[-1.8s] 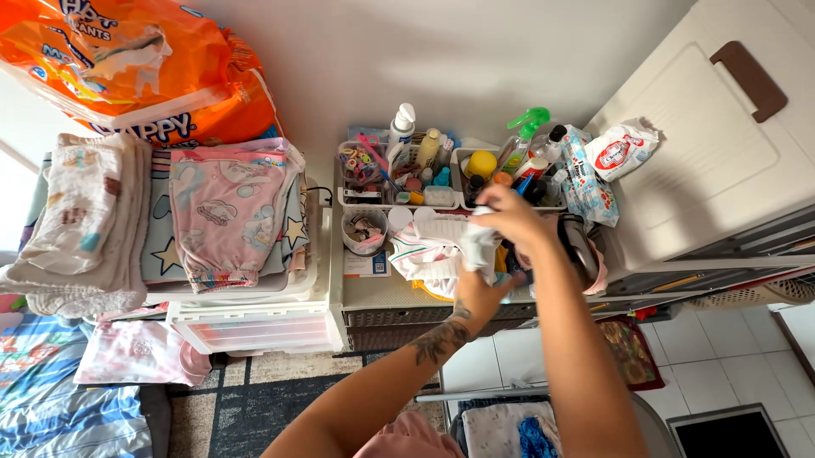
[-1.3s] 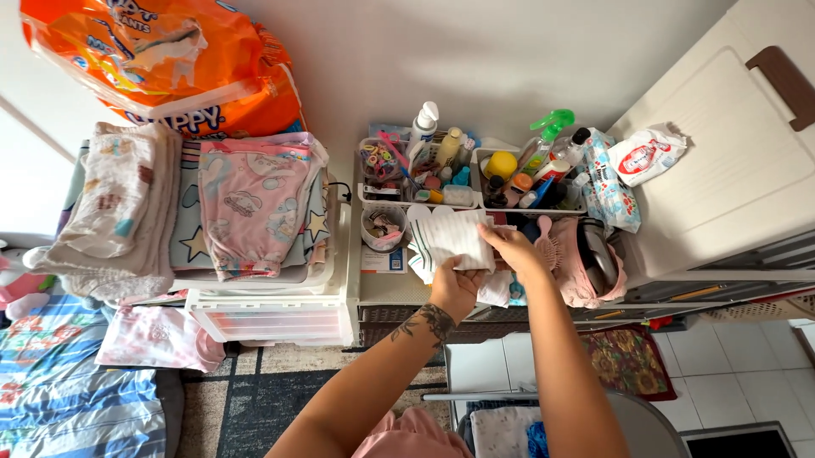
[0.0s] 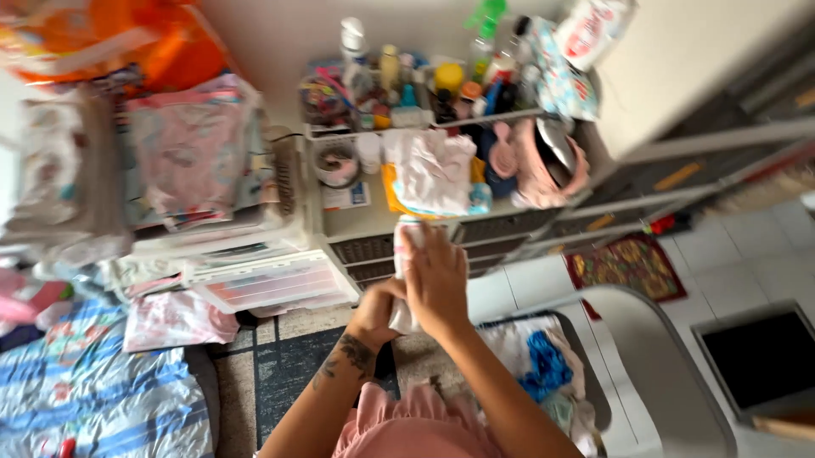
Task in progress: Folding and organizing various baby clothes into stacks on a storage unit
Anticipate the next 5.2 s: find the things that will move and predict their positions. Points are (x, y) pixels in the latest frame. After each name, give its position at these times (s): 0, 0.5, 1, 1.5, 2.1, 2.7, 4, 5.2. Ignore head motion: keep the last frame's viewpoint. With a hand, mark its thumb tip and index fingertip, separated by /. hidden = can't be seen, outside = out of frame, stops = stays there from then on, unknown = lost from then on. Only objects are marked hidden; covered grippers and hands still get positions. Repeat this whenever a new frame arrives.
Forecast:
white striped baby top with pink trim: (407, 274) (524, 273) (511, 271) (439, 148) stops
blue patterned shorts: (545, 365) (545, 365) (545, 365) (545, 365) (545, 365) (551, 343) (338, 214) (194, 127)
left hand: (415, 290)/(434, 272) (515, 248)/(528, 266) (499, 246)/(497, 258) (432, 159)/(403, 137) (535, 235)/(540, 208) (536, 334)/(539, 327) (320, 167)/(315, 169) (172, 105)/(198, 117)
right hand: (407, 263)/(404, 227) (558, 269)/(533, 277) (535, 271)/(523, 265) (463, 160)/(475, 138) (549, 229)/(550, 221) (571, 350)/(565, 350) (414, 200)/(400, 191) (210, 194)/(178, 188)

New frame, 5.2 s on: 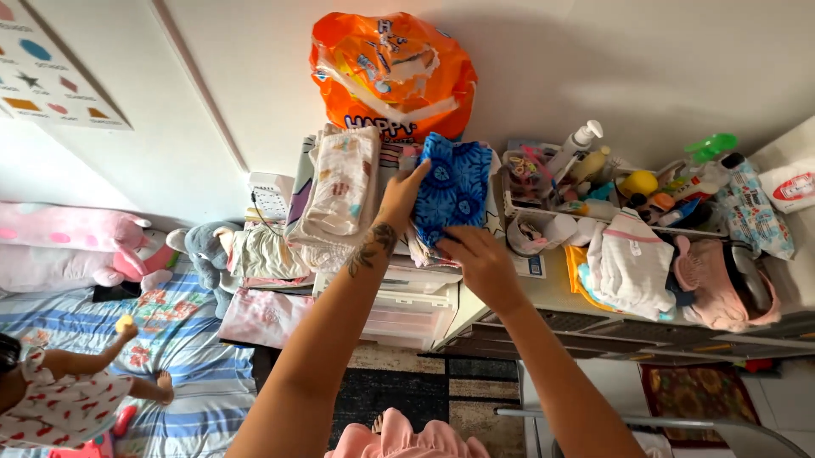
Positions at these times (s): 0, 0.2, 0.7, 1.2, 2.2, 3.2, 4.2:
blue patterned shorts: (452, 188) (442, 187) (442, 202) stops
light pink shorts: outside outside outside outside outside (703, 415) (515, 362)
left hand: (426, 161)/(431, 173) (409, 166)/(398, 151) (589, 261)/(595, 245) outside outside (745, 364)/(756, 339) (510, 348)/(526, 296)
right hand: (461, 253)/(444, 241) (459, 249)/(441, 232) (622, 302)/(626, 287) outside outside (783, 439)/(772, 421) (556, 339)/(548, 295)

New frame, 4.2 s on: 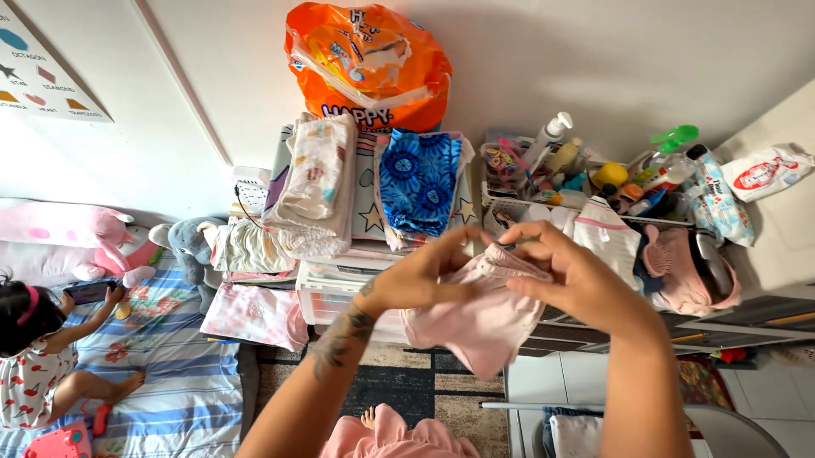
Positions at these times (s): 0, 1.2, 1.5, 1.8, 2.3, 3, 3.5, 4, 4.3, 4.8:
light pink shorts: (481, 309) (447, 173) (431, 169) stops
sage green shorts: outside outside outside outside outside (775, 451) outside outside (758, 387) (674, 399)
left hand: (475, 292)/(491, 247) (445, 186)/(440, 155) (605, 274)/(608, 250) (639, 423)/(640, 405) (625, 453)/(617, 438) (765, 429)/(776, 424) outside outside (780, 303)/(772, 297) (653, 332)/(647, 337)
right hand: (517, 284)/(511, 245) (447, 238)/(441, 207) (598, 306)/(604, 291) outside outside (789, 446)/outside outside outside (765, 429)/(771, 370) (736, 392)/(703, 380)

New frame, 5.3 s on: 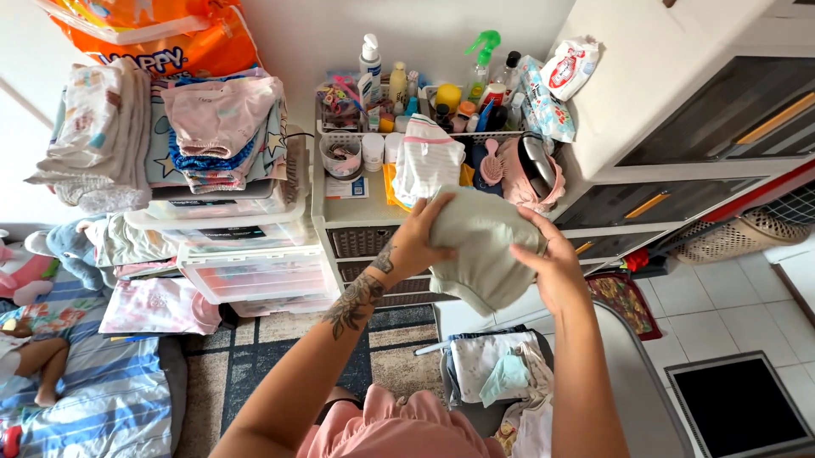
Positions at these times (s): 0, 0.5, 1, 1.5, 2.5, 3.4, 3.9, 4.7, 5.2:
sage green shorts: (484, 249) (466, 242) (449, 157) (437, 174) (431, 159) stops
pale pink tank top: (535, 433) (535, 433) (535, 433) (535, 433) (535, 433) (554, 345) (464, 235) (381, 196) (302, 196)
left hand: (457, 251)/(455, 196) (425, 214)/(423, 203) (433, 135)/(422, 100) (464, 158)/(461, 132) (527, 345)/(533, 334) (555, 319)/(556, 306) (439, 192)/(435, 199) (355, 169)/(352, 150) (150, 132)/(180, 147)
right hand: (516, 243)/(520, 209) (514, 231)/(512, 216) (452, 186)/(463, 173) (441, 197)/(443, 190) (547, 366)/(544, 366) (544, 348)/(538, 339) (497, 240)/(502, 219) (374, 146)/(382, 142) (380, 175)/(383, 168)

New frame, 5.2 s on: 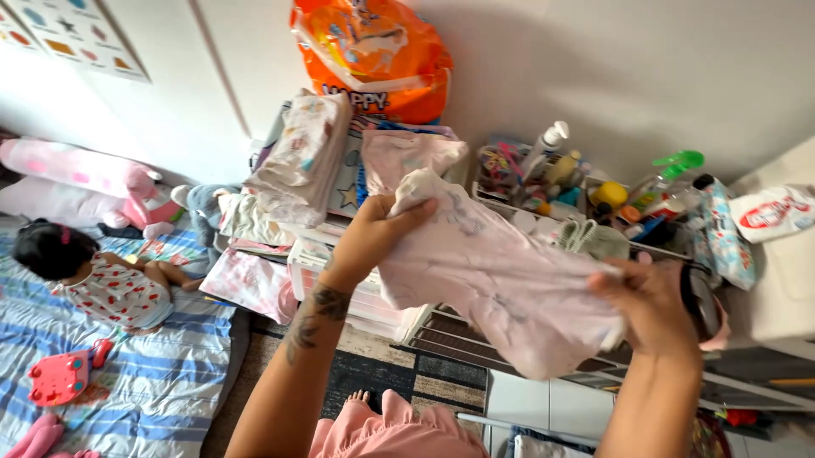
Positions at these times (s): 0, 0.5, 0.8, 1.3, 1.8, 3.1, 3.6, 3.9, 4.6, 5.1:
pale pink tank top: (497, 280) (429, 96) (400, 185) (401, 178) (416, 173) (422, 175) (418, 183) (408, 162) (378, 165) (403, 175)
left hand: (430, 206)/(435, 217) (348, 95)/(338, 65) (339, 210)/(337, 191) (341, 177)/(338, 182) (371, 156)/(374, 143) (384, 141)/(385, 131) (480, 186)/(464, 149) (468, 174)/(437, 148) (365, 176)/(373, 175) (376, 173)/(388, 167)
right hand: (584, 289)/(581, 277) (516, 126)/(512, 107) (453, 219)/(443, 204) (439, 163)/(447, 159) (437, 151)/(435, 139) (484, 174)/(485, 170) (498, 173)/(497, 166) (441, 115)/(439, 104) (398, 151)/(399, 150) (387, 204)/(404, 175)

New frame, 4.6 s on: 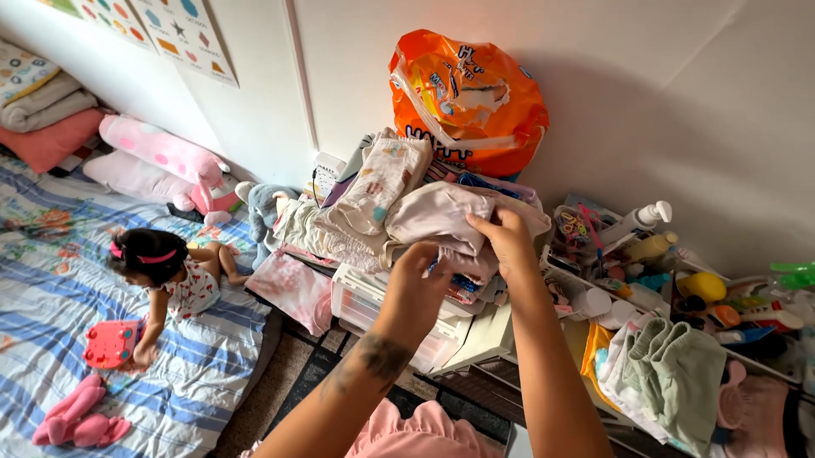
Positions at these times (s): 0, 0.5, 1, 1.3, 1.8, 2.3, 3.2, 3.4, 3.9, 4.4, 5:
white striped baby top with pink trim: (619, 363) (619, 363) (619, 363) (619, 363) (624, 373) hidden hidden hidden hidden hidden outside
sage green shorts: (675, 379) (675, 379) (675, 379) (675, 379) (686, 391) (772, 331) (738, 334) (775, 448) outside outside outside
pale pink tank top: (442, 219) (470, 244) outside outside outside (705, 415) (622, 371) (630, 368) (650, 361) (650, 361) hidden
left hand: (431, 243)/(438, 241) (448, 256)/(462, 248) (635, 441)/(625, 415) (632, 388)/(608, 386) (655, 403)/(590, 376) (685, 318)/(689, 327) (648, 324)/(654, 315) (693, 425)/(706, 419) outside outside outside
right hand: (470, 217)/(470, 213) (458, 306)/(485, 276) outside outside outside (790, 453)/(763, 419) (635, 367)/(663, 352) outside/(718, 436) outside outside outside

